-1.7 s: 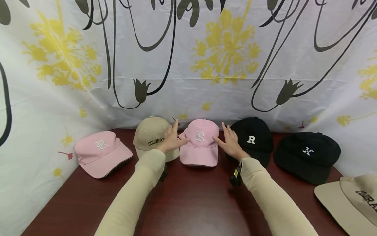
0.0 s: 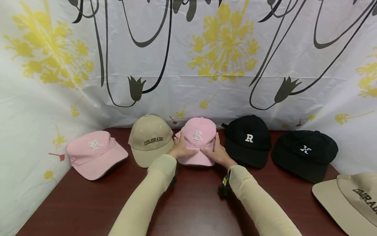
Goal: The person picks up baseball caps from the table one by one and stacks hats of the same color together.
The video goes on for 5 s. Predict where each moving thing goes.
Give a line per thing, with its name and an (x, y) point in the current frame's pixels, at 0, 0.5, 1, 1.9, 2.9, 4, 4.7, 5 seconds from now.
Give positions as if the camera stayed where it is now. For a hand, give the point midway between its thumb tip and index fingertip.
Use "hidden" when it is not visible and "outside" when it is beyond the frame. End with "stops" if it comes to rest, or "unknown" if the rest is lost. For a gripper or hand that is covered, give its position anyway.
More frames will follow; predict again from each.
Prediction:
pink baseball cap with white R: (197, 141) (198, 141) (199, 142) (200, 142) (201, 160) (205, 194) (203, 193) (203, 192)
left hand: (192, 141) (193, 142) (194, 139) (194, 137) (192, 153) (195, 190) (194, 194) (191, 195)
right hand: (213, 140) (213, 140) (213, 138) (217, 138) (221, 152) (226, 186) (223, 190) (223, 191)

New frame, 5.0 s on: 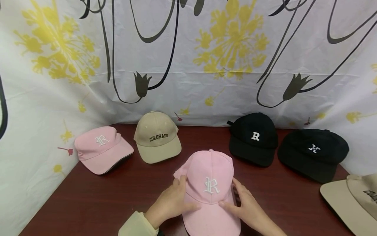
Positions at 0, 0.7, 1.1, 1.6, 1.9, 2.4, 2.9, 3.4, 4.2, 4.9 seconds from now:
pink baseball cap with white R: (210, 191) (210, 191) (209, 176) stops
left hand: (197, 193) (195, 192) (189, 180) (179, 163) (171, 158) (155, 155) (139, 156) (129, 158) (111, 162) (102, 159)
right hand: (229, 189) (231, 187) (241, 172) (231, 152) (215, 145) (192, 141) (176, 141) (158, 143) (141, 150) (132, 149)

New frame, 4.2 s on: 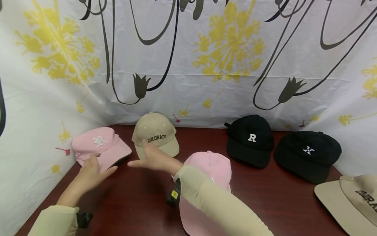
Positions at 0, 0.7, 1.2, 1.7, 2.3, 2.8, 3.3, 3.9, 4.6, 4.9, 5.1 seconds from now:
pink baseball cap with white R: (100, 148) (100, 148) (100, 148) (102, 148) (100, 147) (100, 146) (101, 146) (102, 144) (105, 144) (106, 143) (107, 142)
left hand: (110, 162) (100, 159) (96, 156) (94, 157) (97, 159) (98, 159) (98, 156) (96, 154) (98, 151) (101, 149) (101, 148)
right hand: (139, 150) (131, 150) (130, 150) (130, 152) (129, 148) (126, 150) (128, 152) (125, 155) (125, 146) (128, 142) (130, 140)

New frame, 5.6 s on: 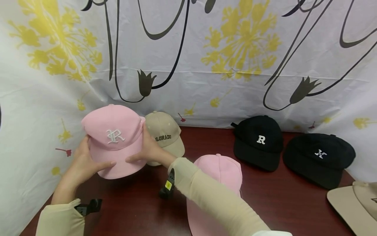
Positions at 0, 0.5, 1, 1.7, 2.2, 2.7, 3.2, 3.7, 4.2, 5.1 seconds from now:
pink baseball cap with white R: (115, 141) (120, 140) (127, 137) (143, 134) (160, 134) (175, 137) (190, 140) (202, 146) (212, 153) (221, 168)
left hand: (105, 146) (108, 145) (115, 145) (132, 142) (148, 141) (163, 141) (178, 143) (190, 149) (199, 156) (209, 169)
right hand: (139, 138) (146, 137) (153, 134) (169, 132) (185, 133) (199, 136) (212, 141) (223, 147) (233, 154) (241, 170)

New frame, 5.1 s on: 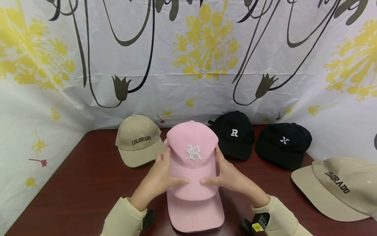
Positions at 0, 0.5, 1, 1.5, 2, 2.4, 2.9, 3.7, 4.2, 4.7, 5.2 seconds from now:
pink baseball cap with white R: (193, 159) (193, 166) (194, 171) (194, 174) (194, 175) (193, 175) (195, 173) (188, 179) stops
left hand: (183, 161) (185, 171) (186, 176) (186, 179) (185, 182) (186, 185) (185, 181) (170, 162) (155, 153) (147, 151) (140, 149)
right hand: (212, 159) (214, 168) (215, 173) (216, 179) (216, 182) (216, 182) (218, 180) (218, 153) (199, 139) (182, 137) (172, 137)

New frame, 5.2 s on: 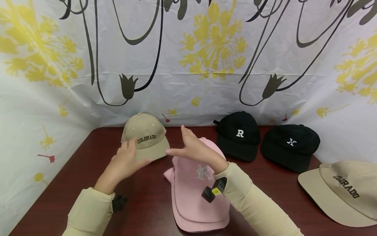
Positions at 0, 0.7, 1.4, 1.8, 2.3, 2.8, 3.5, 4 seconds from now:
left hand: (146, 147) (138, 147) (136, 146) (136, 145) (135, 146) (135, 147) (138, 144) (138, 145)
right hand: (179, 137) (168, 137) (159, 138) (150, 133) (153, 134) (156, 134) (155, 138) unknown

